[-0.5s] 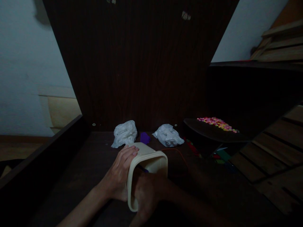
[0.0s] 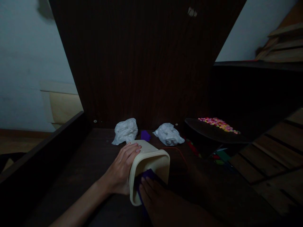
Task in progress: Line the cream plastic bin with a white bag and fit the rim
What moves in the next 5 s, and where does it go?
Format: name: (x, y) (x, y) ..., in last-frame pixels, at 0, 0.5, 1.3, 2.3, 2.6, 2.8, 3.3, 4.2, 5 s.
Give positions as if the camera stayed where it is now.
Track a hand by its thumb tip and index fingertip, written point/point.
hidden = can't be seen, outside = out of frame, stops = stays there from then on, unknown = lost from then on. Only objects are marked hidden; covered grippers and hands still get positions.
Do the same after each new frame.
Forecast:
purple cloth: (146, 178) (148, 169) (146, 179) (145, 169) (146, 174) (146, 178) (147, 168) hidden (134, 187)
left hand: (142, 184)/(142, 153) (142, 186)/(141, 152) (142, 187)/(141, 153) (141, 188)/(138, 150) (141, 191)/(138, 151) (140, 190)/(137, 150) (141, 192)/(139, 152) (138, 177)/(138, 151) (140, 186)/(136, 149)
right hand: (139, 207)/(132, 190) (136, 187)/(130, 174) (138, 205)/(133, 189) (134, 187)/(130, 174) (136, 200)/(131, 183) (136, 202)/(131, 186) (131, 220)/(131, 180) (112, 209)/(117, 170) (135, 204)/(125, 196)

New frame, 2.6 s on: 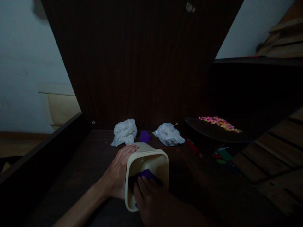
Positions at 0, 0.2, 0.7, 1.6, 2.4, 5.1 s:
purple cloth: (146, 177) (146, 180) (146, 170) hidden (133, 191) (152, 151)
left hand: (140, 195)/(137, 153) (140, 194)/(136, 152) (140, 196)/(138, 154) (137, 180)/(137, 153) (139, 189)/(135, 151) (140, 187)/(139, 150)
right hand: (136, 203)/(131, 186) (136, 206)/(131, 189) (130, 226)/(131, 183) (110, 215)/(116, 173) (134, 209)/(124, 201) (149, 167)/(145, 160)

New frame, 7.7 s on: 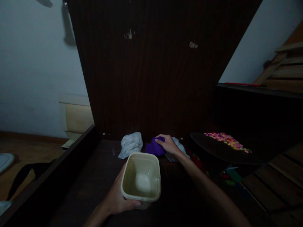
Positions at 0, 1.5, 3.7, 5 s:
cream plastic bin: (141, 180) (155, 201) stops
white plastic bag: (131, 144) (141, 128) (146, 172) (152, 164)
left hand: (137, 207)/(132, 159) (117, 165)/(128, 148) (140, 166)/(143, 170) unknown
right hand: (153, 138)/(154, 138) (155, 114)/(154, 115) (164, 140)/(162, 133) (155, 158)/(159, 151)

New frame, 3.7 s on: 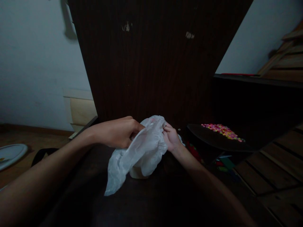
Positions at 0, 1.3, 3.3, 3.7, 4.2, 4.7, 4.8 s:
white plastic bag: (141, 150) (146, 144) (153, 161) (150, 155) (145, 154) (147, 151) (148, 155)
right hand: (159, 127)/(158, 122) (150, 141)/(154, 135) (179, 174)/(164, 166) (163, 146)/(169, 151) (161, 139)/(163, 143) (174, 128)/(173, 132) (172, 129)/(169, 132)

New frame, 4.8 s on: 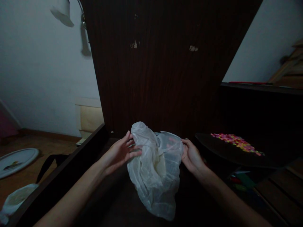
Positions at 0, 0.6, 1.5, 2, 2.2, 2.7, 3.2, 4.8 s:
white plastic bag: (154, 169) (160, 163) (146, 119) (158, 119) (153, 134) (153, 143) (152, 152) (148, 160)
left hand: (133, 133)/(139, 136) (153, 160)/(149, 143) (133, 96)/(137, 96) (160, 142)/(164, 140) (153, 156)/(157, 152) (133, 148)/(140, 141) (148, 161)/(148, 158) (138, 167)/(139, 159)
right hand: (180, 140)/(176, 142) (187, 139)/(182, 139) (170, 132)/(171, 128) unknown

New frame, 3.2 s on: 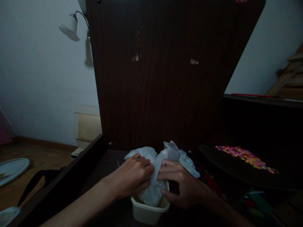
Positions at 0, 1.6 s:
white plastic bag: (153, 172) (149, 182)
left hand: (149, 182)/(149, 178) (138, 195)/(139, 181)
right hand: (162, 187)/(159, 187) (168, 184)/(167, 190)

